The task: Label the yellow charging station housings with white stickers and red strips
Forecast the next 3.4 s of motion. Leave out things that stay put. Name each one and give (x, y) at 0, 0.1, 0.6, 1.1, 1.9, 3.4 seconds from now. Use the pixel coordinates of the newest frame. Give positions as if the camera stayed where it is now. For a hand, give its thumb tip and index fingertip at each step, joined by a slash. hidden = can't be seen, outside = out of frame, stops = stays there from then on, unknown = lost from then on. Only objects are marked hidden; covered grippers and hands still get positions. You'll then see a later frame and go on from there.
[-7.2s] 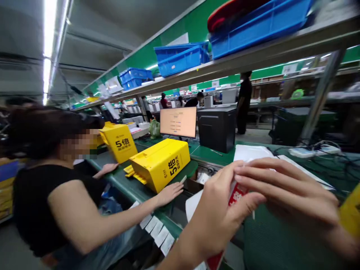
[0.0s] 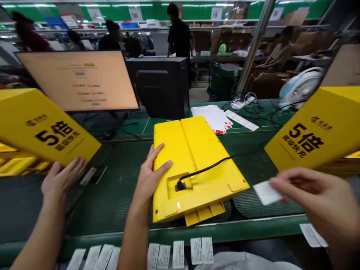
yellow charging station housing: (194, 167) (194, 169) (206, 157) stops
small white printed sticker: (266, 190) (232, 182) (233, 170) stops
black power cable: (214, 165) (214, 165) (229, 160) (218, 144) stops
left hand: (173, 160)/(164, 145) (175, 162)/(166, 146) (223, 167)/(227, 165) (211, 157)/(215, 166) stops

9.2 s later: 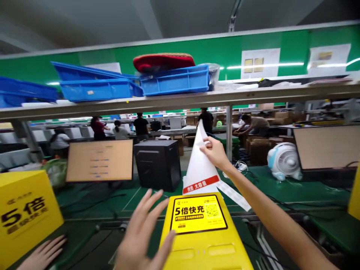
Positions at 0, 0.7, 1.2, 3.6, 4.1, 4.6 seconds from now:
white backing sheet with red strips: (200, 165) (158, 169) (165, 196) (200, 183) stops
red strip label: hidden hidden hidden hidden outside (221, 227)
left hand: (180, 220)/(174, 191) (175, 195)/(181, 170) (187, 212)/(184, 182) unknown
right hand: (196, 151)/(197, 146) (186, 171)/(186, 154) (192, 204)/(186, 186) unknown

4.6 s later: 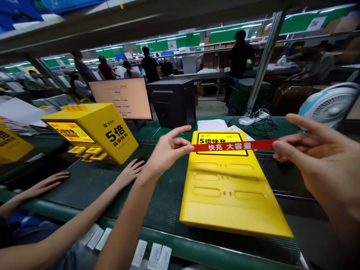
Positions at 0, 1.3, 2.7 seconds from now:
red strip label: (233, 146) (222, 156) (222, 157)
left hand: (198, 148)/(192, 129) (196, 154)/(186, 145) (197, 156)/(187, 146)

